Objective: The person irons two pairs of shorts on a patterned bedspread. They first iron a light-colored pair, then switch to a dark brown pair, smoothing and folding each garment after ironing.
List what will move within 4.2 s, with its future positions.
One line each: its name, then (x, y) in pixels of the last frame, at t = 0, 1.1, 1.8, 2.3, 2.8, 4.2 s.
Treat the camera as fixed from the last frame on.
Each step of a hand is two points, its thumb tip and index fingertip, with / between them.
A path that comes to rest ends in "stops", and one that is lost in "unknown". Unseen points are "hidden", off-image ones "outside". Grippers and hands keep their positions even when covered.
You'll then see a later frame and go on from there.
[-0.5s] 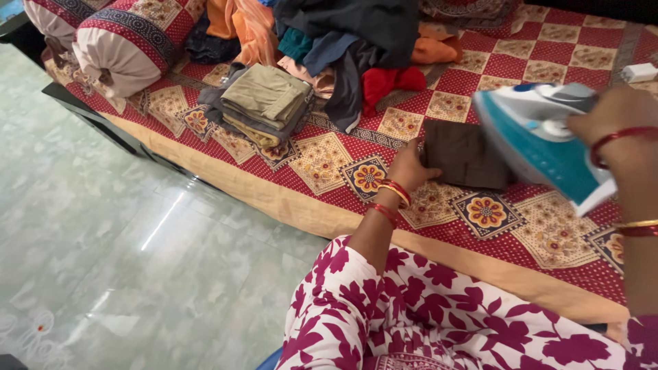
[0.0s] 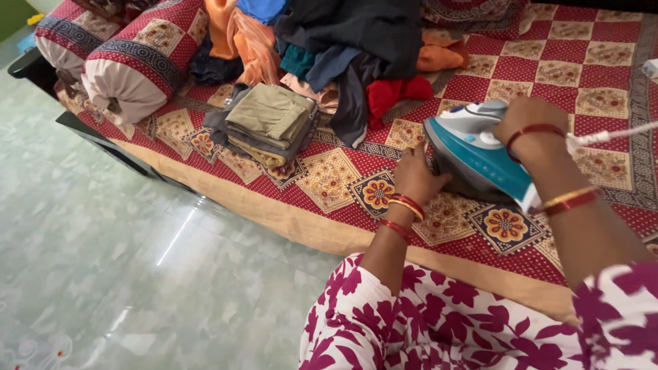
teal and white iron: (483, 152) (504, 141) (541, 178) (531, 139) (551, 171) (519, 155)
left hand: (447, 176)/(420, 138) (453, 174)/(450, 140) (483, 189)/(470, 158) (491, 193)/(467, 157) (441, 157)/(438, 133) (456, 164)/(440, 133)
right hand: (490, 132)/(515, 123) (514, 120)/(538, 113) (566, 161)/(589, 153) (552, 117)/(576, 111) (575, 154)/(600, 142) (534, 138)/(556, 130)

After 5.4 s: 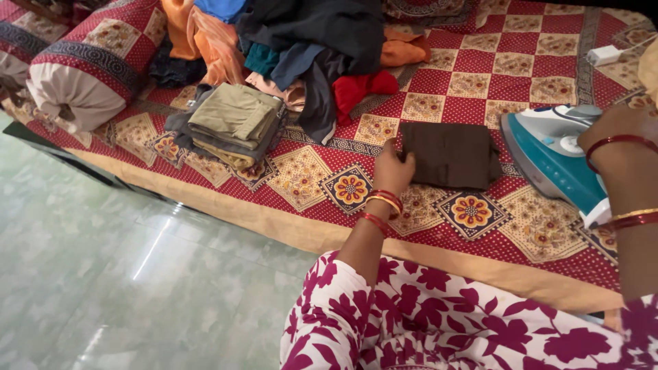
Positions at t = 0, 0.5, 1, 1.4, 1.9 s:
folded dark brown shorts: (448, 155) (450, 159) (418, 154) (274, 99) (225, 112)
left hand: (413, 153)/(396, 139) (424, 152)/(423, 150) (404, 141)/(406, 138) (270, 105)/(273, 104) (237, 123)/(234, 131)

